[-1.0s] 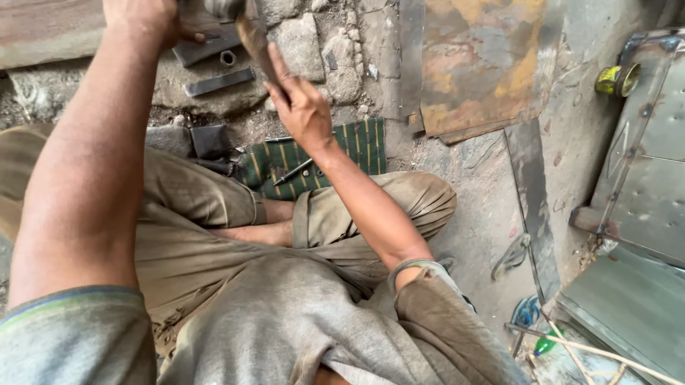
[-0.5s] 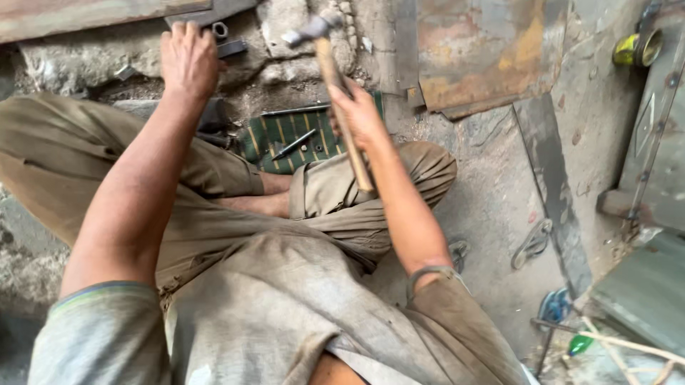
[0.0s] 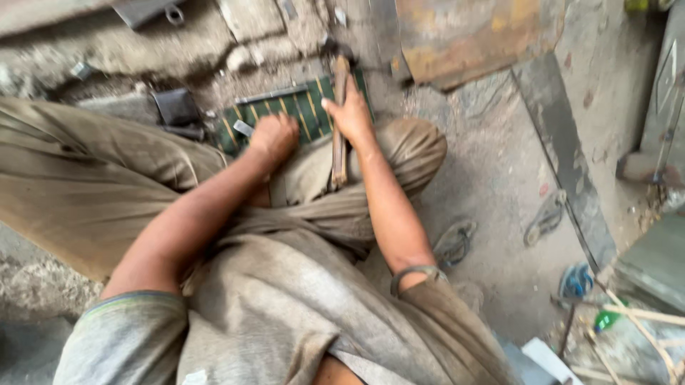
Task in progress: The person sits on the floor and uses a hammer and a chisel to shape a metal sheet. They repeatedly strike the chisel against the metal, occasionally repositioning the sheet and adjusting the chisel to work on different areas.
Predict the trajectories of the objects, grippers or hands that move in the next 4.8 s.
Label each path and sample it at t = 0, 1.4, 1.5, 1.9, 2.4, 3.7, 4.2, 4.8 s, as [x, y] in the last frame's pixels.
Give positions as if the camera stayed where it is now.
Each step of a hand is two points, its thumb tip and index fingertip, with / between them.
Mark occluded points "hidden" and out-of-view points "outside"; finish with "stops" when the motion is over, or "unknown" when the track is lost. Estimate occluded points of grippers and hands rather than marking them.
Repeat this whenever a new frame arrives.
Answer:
wooden-handled ball-peen hammer: [340, 107] [306, 97] [306, 97] [306, 97] [306, 97] [511, 119] [300, 77] outside
large rusty notched metal sheet: [37, 11] [81, 0] outside outside outside outside outside outside
flat dark steel chisel: [250, 133] [265, 132] stops
thin pointed steel punch: hidden [64, 74] [52, 36] [63, 41] [57, 49] hidden [84, 38] [49, 7]
left hand: [287, 129]/[282, 125] [51, 25]/[45, 38] [59, 10]/[54, 19] [64, 7]/[56, 15] [52, 21]/[52, 26] [198, 5]/outside [94, 10]/[88, 0] outside
right hand: [324, 100]/[350, 74] outside outside outside outside [364, 112]/[337, 79] [308, 106]/[307, 119] [277, 73]/[265, 40]

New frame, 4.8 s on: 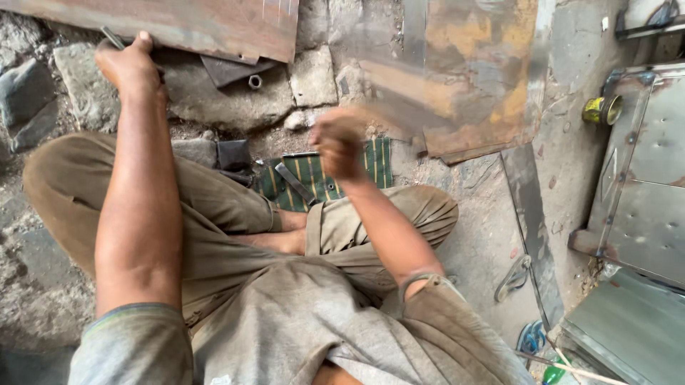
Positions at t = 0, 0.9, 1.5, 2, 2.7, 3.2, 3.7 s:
wooden-handled ball-peen hammer: [412, 94] [336, 159] [335, 157] [339, 157] [320, 111] [335, 118] [288, 95]
large rusty notched metal sheet: [171, 21] [205, 47] [221, 54] [225, 51] [220, 47] [225, 33] [219, 17]
thin pointed steel punch: [123, 48] [195, 85] [160, 109] [214, 50] [254, 60] [163, 93] [138, 63]
left hand: [144, 33]/[132, 31] [209, 70]/[210, 77] [157, 78]/[162, 89] [211, 34]/[185, 15] [268, 64]/[262, 57] [174, 71]/[168, 75] [155, 45]/[148, 47]
right hand: [342, 142]/[331, 113] [343, 157]/[329, 176] [343, 155]/[327, 173] [348, 165]/[334, 183] [333, 134]/[331, 136] [343, 151]/[334, 158] [301, 117]/[303, 123]

